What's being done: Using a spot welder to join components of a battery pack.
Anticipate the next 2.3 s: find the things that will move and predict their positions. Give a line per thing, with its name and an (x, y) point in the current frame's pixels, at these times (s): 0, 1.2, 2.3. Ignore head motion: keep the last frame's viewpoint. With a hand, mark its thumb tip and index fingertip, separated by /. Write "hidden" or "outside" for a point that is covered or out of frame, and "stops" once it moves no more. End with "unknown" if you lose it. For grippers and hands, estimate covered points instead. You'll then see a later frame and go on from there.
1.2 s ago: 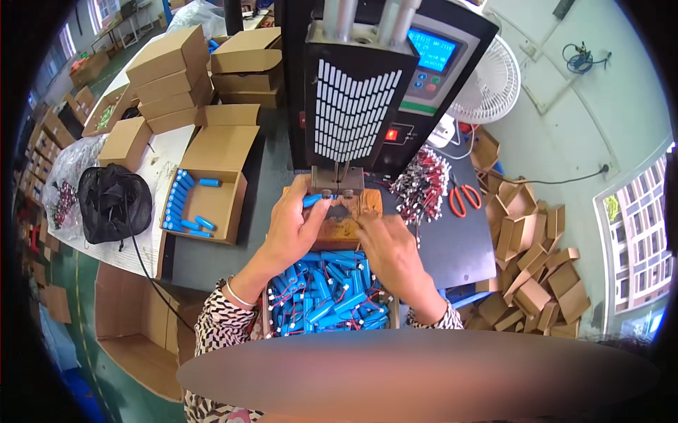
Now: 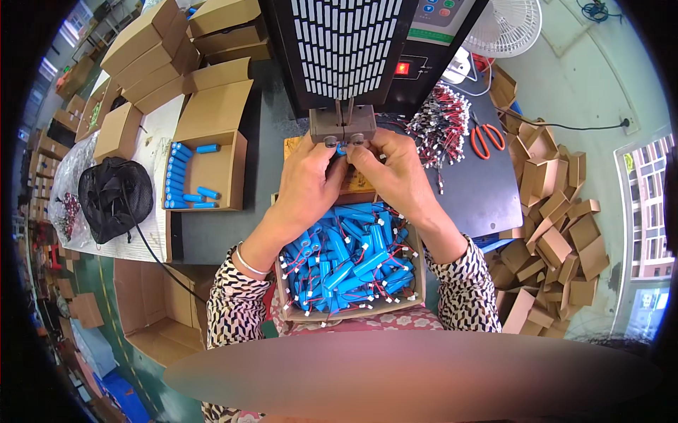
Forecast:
handful of blue battery cells: (201, 198) hidden (188, 155)
left hand: (340, 161)/(348, 144) (174, 194)/(169, 191) (181, 148)/(193, 146)
right hand: (354, 150)/(353, 153) (447, 190)/(445, 185) (433, 143)/(427, 143)

